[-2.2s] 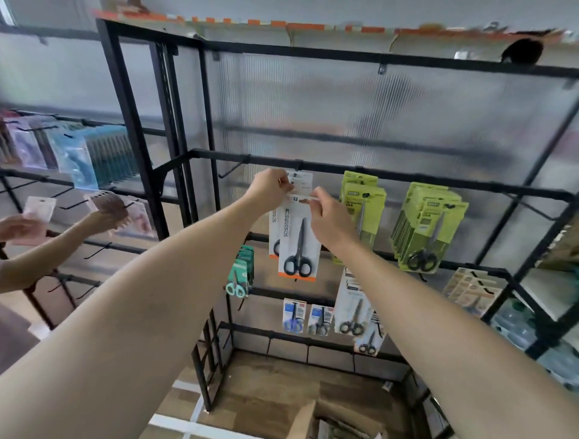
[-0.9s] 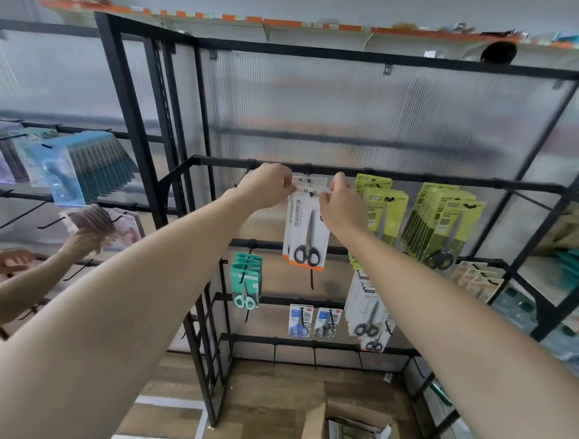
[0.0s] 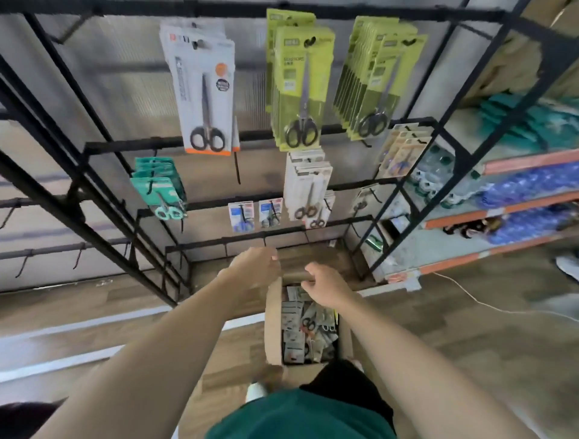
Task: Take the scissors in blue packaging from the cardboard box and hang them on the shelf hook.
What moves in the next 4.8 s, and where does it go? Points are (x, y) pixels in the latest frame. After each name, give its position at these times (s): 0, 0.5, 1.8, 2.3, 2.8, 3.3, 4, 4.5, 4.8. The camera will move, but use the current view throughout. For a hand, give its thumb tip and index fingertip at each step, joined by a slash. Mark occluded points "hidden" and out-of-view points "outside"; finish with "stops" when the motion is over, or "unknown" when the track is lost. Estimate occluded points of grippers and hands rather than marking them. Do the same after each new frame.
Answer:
teal-blue pack of mint scissors: hidden hidden (331, 329) (326, 336) (332, 337) (351, 287) (352, 238) (329, 224) (297, 223)
beige pack of blue and yellow scissors: hidden hidden (330, 310) (325, 310) (320, 326) (326, 308) (341, 261) (299, 247) (272, 238)
left hand: (273, 265)/(274, 268) (340, 293)/(332, 292) (322, 322)/(328, 315) (321, 323)/(328, 311) (312, 329)/(319, 323) (326, 287)/(336, 268) (339, 239)/(337, 220) (304, 228)/(301, 225) (264, 229)/(266, 219)
right hand: (303, 280)/(306, 267) (362, 312)/(362, 308) (331, 331)/(334, 334) (330, 338)/(331, 339) (334, 345)/(333, 342) (356, 297)/(353, 292) (357, 239)/(355, 236) (336, 220)/(331, 217) (306, 219)/(302, 214)

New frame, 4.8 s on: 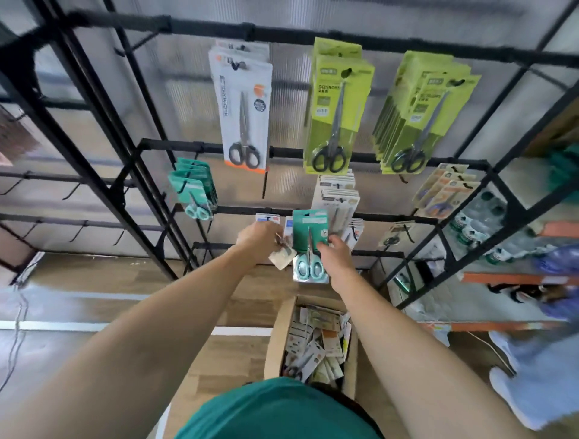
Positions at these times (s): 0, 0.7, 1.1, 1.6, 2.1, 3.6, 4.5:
teal-blue pack of mint scissors: (310, 245) (284, 233) (290, 223) (242, 234) (199, 226) (191, 196) (191, 196)
beige pack of blue and yellow scissors: (282, 255) (238, 236) (240, 226) (188, 243) (149, 243) (252, 248) (295, 275)
left hand: (276, 245)/(280, 235) (241, 210)/(241, 210) (244, 199)/(246, 197) (195, 216)/(193, 218) (151, 211)/(149, 212) (201, 240)/(192, 243) (297, 241)/(295, 244)
right hand: (320, 244)/(318, 237) (291, 230)/(288, 227) (298, 219)/(294, 215) (249, 223)/(244, 223) (199, 202)/(200, 210) (251, 235)/(261, 230) (309, 259)/(311, 254)

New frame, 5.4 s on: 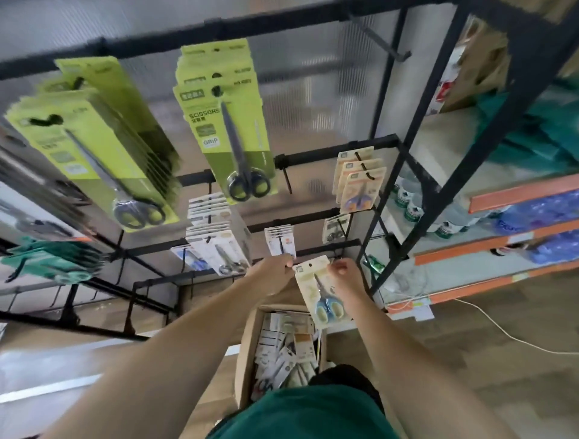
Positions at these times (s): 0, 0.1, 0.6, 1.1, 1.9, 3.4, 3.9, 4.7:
beige pack of blue and yellow scissors: (321, 291) (328, 289) (346, 283) (340, 271) (300, 222) (290, 192) stops
left hand: (292, 268)/(290, 266) (305, 265)/(302, 262) (327, 259)/(325, 248) (317, 250)/(312, 244) (287, 223)/(283, 227) (265, 363)/(268, 357) (271, 375)/(270, 371) (285, 369)/(295, 355)
right hand: (329, 265)/(332, 265) (340, 262)/(342, 262) (356, 255)/(353, 252) (348, 249)/(350, 244) (307, 198)/(304, 201) (275, 394)/(285, 387) (280, 398)/(291, 394) (292, 389)/(298, 390)

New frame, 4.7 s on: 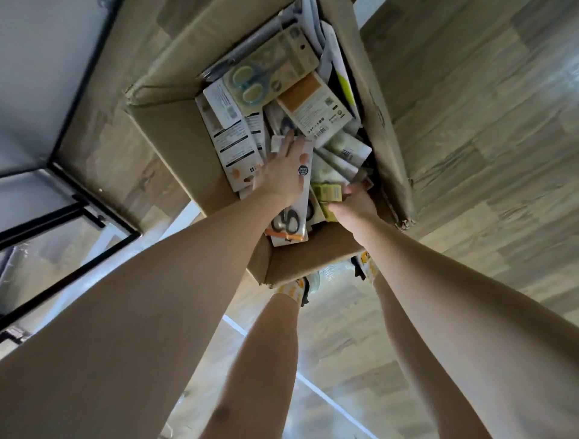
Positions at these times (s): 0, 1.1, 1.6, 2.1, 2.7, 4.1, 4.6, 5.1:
small white pack of black scissors: (292, 192) (264, 254) (10, 347) hidden hidden hidden hidden hidden
lime green pack of grey scissors: (327, 199) (309, 278) hidden hidden hidden hidden hidden hidden
left hand: (298, 176)/(301, 139) (209, 251)/(249, 227) unknown
right hand: (331, 202)/(342, 192) (345, 275)/(341, 248) unknown

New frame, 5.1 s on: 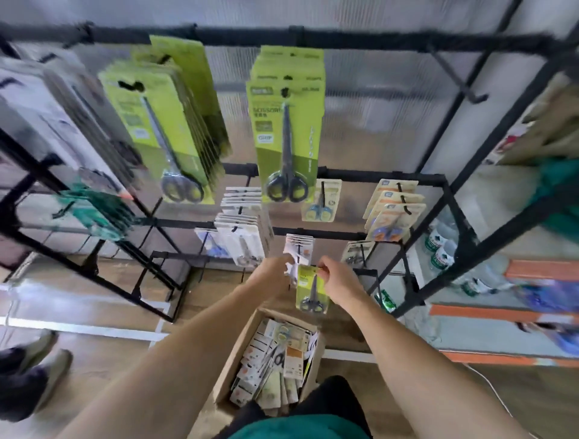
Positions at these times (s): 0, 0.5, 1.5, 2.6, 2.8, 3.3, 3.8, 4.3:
lime green pack of grey scissors: (312, 290) (249, 274) (153, 153) (154, 141) stops
left hand: (281, 274)/(292, 265) (231, 244)/(240, 251) (79, 116)/(77, 79) (207, 325)/(210, 314) (237, 346)/(240, 334) (275, 361)/(276, 350) (262, 357)/(266, 351) (254, 350)/(265, 353)
right hand: (318, 268)/(317, 268) (263, 255)/(270, 248) (140, 89)/(177, 74) (227, 344)/(244, 319) (256, 363)/(269, 349) (283, 392)/(297, 380) (254, 383)/(264, 386) (250, 374)/(255, 377)

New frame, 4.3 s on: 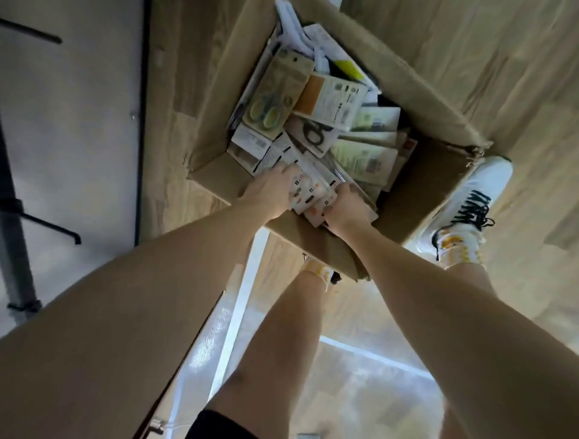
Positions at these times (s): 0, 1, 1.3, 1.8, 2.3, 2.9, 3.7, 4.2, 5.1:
white and orange pack of black scissors: (288, 168) (288, 188) (313, 285) hidden hidden hidden hidden hidden hidden
white and orange pack of black scissors: (324, 195) (355, 241) (454, 400) hidden hidden hidden hidden hidden hidden
left hand: (284, 191)/(295, 167) (317, 239)/(319, 221) (334, 345)/(302, 295) unknown
right hand: (328, 207)/(335, 196) (372, 248)/(368, 239) (513, 333)/(491, 322) unknown

